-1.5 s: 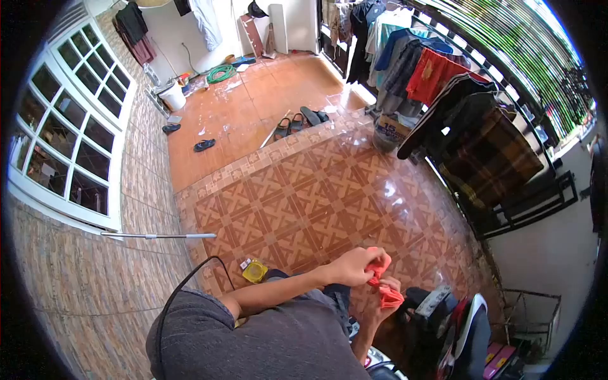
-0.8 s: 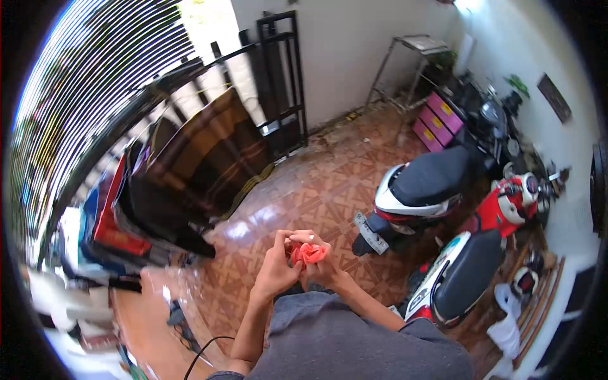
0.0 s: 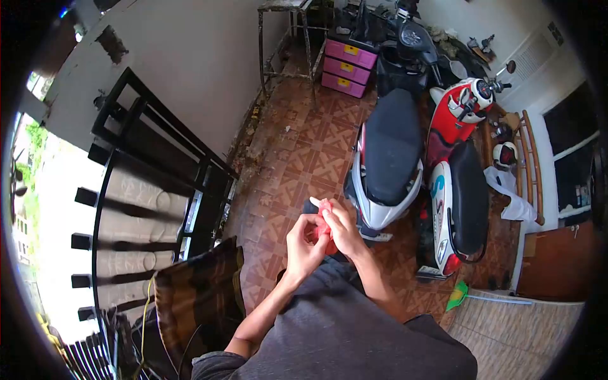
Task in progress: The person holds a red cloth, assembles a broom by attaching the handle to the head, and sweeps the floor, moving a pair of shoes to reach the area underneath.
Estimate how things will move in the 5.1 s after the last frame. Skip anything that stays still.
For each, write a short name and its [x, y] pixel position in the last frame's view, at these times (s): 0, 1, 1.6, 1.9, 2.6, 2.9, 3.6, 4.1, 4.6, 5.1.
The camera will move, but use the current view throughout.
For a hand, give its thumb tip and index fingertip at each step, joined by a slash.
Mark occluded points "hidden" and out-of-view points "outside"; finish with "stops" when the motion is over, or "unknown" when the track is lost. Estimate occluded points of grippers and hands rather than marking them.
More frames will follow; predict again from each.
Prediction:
red cloth: [324, 224] [338, 51] [346, 23] [356, 13] [375, 5] outside outside stops
left hand: [325, 231]/[322, 221] [336, 40]/[335, 38] [341, 12]/[343, 8] [353, 2]/outside outside outside outside outside outside outside
right hand: [327, 208]/[317, 200] [340, 44]/[342, 41] [345, 15]/[345, 15] [356, 7]/[355, 7] outside outside outside stops

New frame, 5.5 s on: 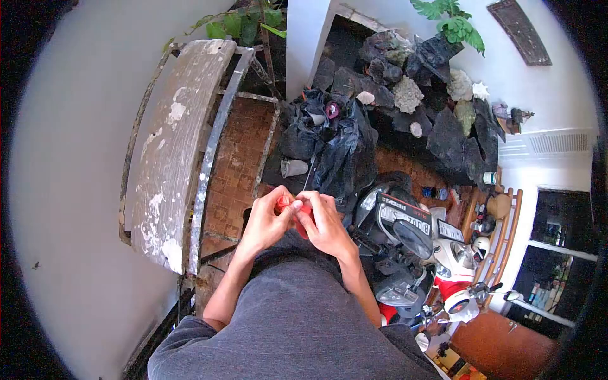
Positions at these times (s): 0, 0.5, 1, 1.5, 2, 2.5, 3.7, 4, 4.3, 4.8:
red cloth: [295, 212] [296, 176] [312, 162] [311, 164] [311, 164] [311, 164] hidden hidden hidden hidden
left hand: [300, 205]/[293, 206] [298, 165]/[298, 163] [308, 166]/[309, 161] [306, 171]/[306, 162] [309, 204]/[308, 211] outside outside outside outside outside
right hand: [300, 213]/[303, 196] [334, 211]/[340, 193] [347, 218]/[352, 203] [343, 223]/[346, 214] [354, 301]/[354, 305] outside outside outside outside outside

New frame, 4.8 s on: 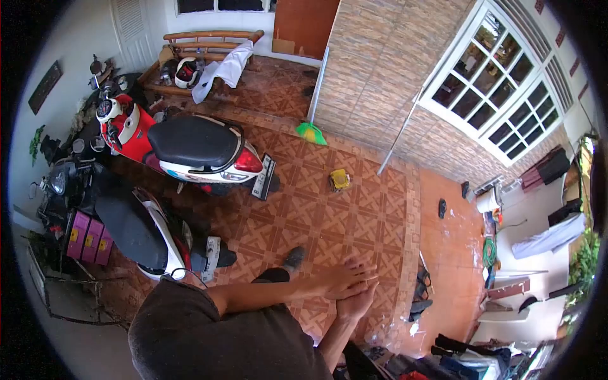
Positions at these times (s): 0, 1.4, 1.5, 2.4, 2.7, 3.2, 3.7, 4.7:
green broom with silver handle: [315, 100] [315, 100] [315, 100] [319, 101] [315, 106] [296, 57] [286, 32] [269, 24]
left hand: [365, 286]/[374, 269] [321, 94]/[324, 97] [317, 92]/[319, 95] [272, 35]/[273, 39] [269, 37]/[267, 39] [276, 24]/[277, 27] [269, 10]/[269, 12] [262, 3]/[263, 5]
right hand: [380, 283]/[366, 264] [364, 75]/[359, 76] [360, 73]/[355, 73] [330, 64]/[325, 67] [319, 68]/[318, 69] [298, 21]/[297, 21] [285, 6]/[285, 6] outside

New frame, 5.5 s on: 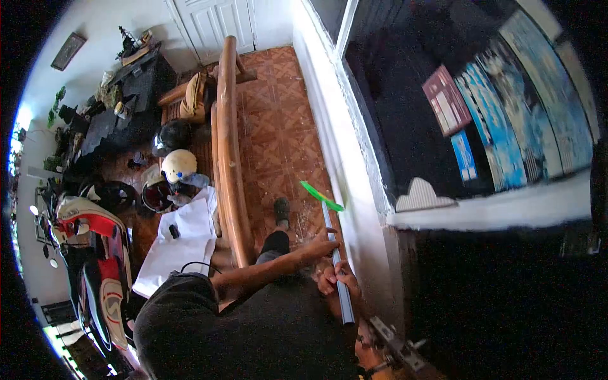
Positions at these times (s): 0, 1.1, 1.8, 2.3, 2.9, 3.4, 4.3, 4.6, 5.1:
green broom with silver handle: [332, 236] [267, 55] [265, 12] [248, 5] [217, 12] [211, 24] [237, 20] [256, 20] [256, 14]
left hand: [336, 244]/[336, 231] [285, 74]/[284, 76] [246, 33]/[249, 36] [235, 17]/[238, 19] [215, 25]/[218, 26] [209, 29]/[212, 31] [216, 25]/[218, 28] [222, 23]/[224, 26] [228, 18]/[230, 21]
right hand: [341, 277]/[338, 270] [279, 70]/[279, 71] [282, 26]/[277, 27] [262, 14]/[261, 15] [228, 17]/[228, 18] [215, 32]/[216, 32] [246, 28]/[247, 28] [269, 29]/[269, 30] [264, 26]/[264, 27]

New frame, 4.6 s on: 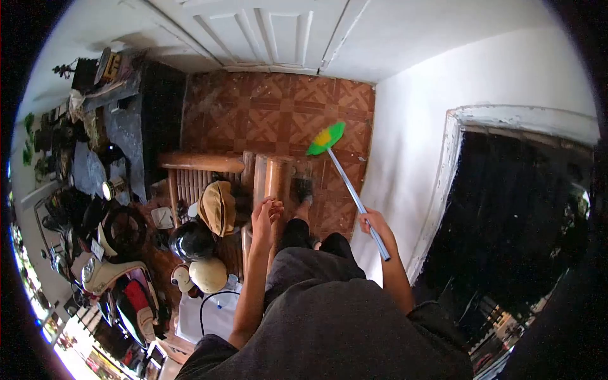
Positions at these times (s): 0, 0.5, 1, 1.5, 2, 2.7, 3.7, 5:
green broom with silver handle: [347, 183] [348, 174] [359, 242] [347, 257] [330, 336] [328, 324] [317, 340] [310, 354]
left hand: [268, 201]/[274, 198] [284, 192]/[289, 189] [323, 202]/[326, 200] [316, 257]/[319, 253] [356, 311]/[356, 308] [352, 288]/[352, 286] [340, 339]/[340, 336] [348, 330]/[347, 329]
right hand: [359, 217]/[359, 214] [354, 211]/[354, 210] [353, 277]/[353, 264] [335, 277]/[335, 271] [310, 354]/[310, 352] [315, 333]/[314, 332] [305, 346]/[304, 346] [295, 364]/[293, 362]

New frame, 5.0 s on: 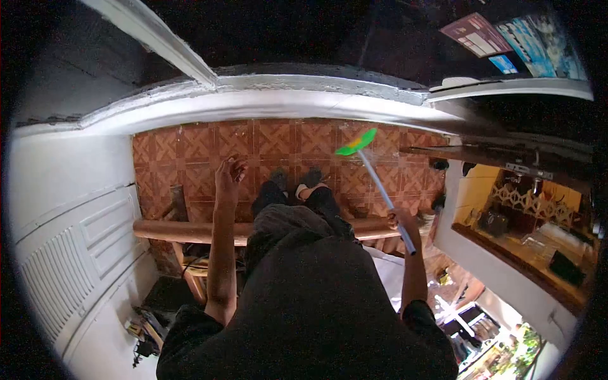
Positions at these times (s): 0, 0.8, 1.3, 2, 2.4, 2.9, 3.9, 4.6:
green broom with silver handle: [377, 182] [364, 179] [348, 174] [255, 174] [210, 168] [273, 189] [268, 179] [238, 173]
left hand: [229, 159]/[237, 157] [279, 211]/[279, 204] [286, 254]/[285, 248] [267, 234]/[259, 246] [260, 226]/[254, 247] stops
right hand: [393, 210]/[391, 213] [394, 193]/[387, 190] [381, 185]/[377, 183] [287, 171]/[276, 165] [225, 172]/[227, 170] [299, 173]/[288, 176] [296, 166]/[283, 169] [256, 170]/[247, 170]

